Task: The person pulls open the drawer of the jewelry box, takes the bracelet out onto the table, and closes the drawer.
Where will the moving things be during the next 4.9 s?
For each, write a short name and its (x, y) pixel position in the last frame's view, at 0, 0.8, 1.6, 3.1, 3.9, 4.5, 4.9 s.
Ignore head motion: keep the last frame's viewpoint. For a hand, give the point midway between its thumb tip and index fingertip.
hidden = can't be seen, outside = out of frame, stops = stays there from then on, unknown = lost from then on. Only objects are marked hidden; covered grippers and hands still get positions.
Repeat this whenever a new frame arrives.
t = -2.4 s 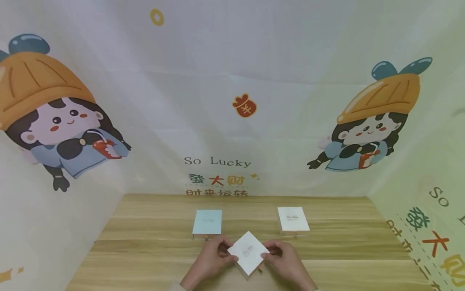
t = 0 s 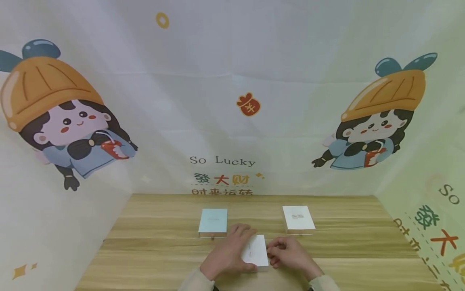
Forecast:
right hand: (259, 243) (259, 246) (261, 246) (272, 249) (279, 250) stops

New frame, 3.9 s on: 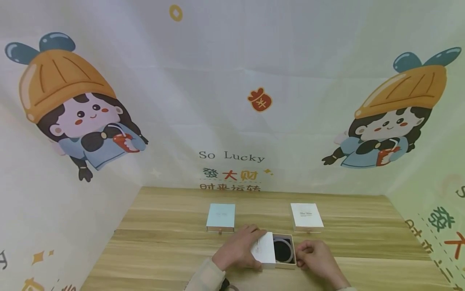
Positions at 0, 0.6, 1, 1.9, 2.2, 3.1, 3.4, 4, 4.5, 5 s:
right hand: (286, 246) (289, 247) (289, 246) (291, 246) (291, 244) (274, 245) (270, 243) stops

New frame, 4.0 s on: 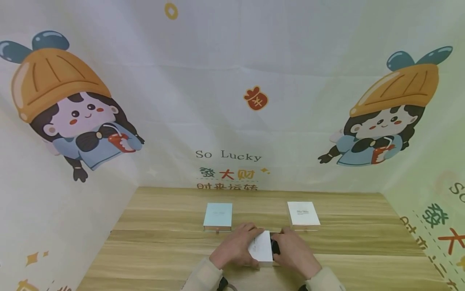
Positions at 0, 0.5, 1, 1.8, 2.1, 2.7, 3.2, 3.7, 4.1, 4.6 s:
pale bangle bracelet: hidden hidden (280, 246) (284, 246) (284, 252) (271, 284) hidden hidden hidden (268, 290)
right hand: (265, 241) (265, 240) (265, 239) (267, 237) (267, 244) (254, 273) (249, 284) (249, 287) (249, 284) (258, 271)

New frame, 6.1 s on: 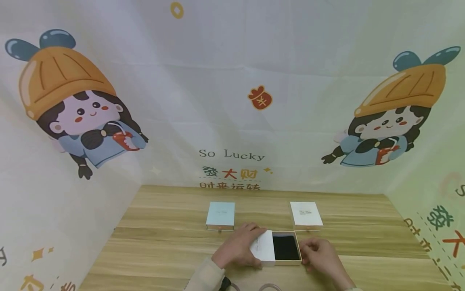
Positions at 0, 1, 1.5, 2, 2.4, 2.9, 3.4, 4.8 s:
right hand: (291, 240) (288, 241) (287, 242) (287, 243) (284, 243) (277, 242) (271, 242) (265, 236)

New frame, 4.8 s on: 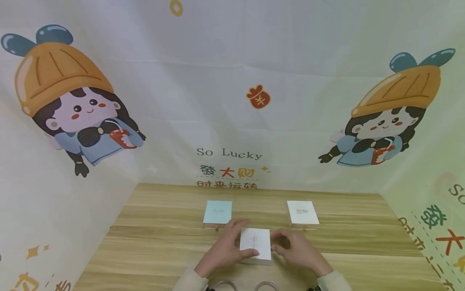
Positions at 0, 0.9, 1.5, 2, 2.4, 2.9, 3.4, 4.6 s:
left hand: (247, 228) (239, 239) (237, 236) (235, 228) (237, 225) (238, 224) (239, 223) (269, 194)
right hand: (262, 234) (257, 231) (260, 236) (263, 242) (260, 247) (260, 247) (263, 240) (296, 211)

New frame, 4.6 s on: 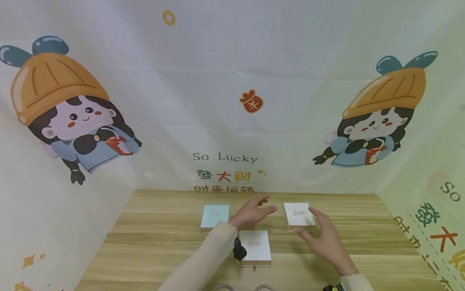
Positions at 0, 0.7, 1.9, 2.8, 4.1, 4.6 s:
left hand: (266, 197) (279, 199) (282, 204) (278, 211) unknown

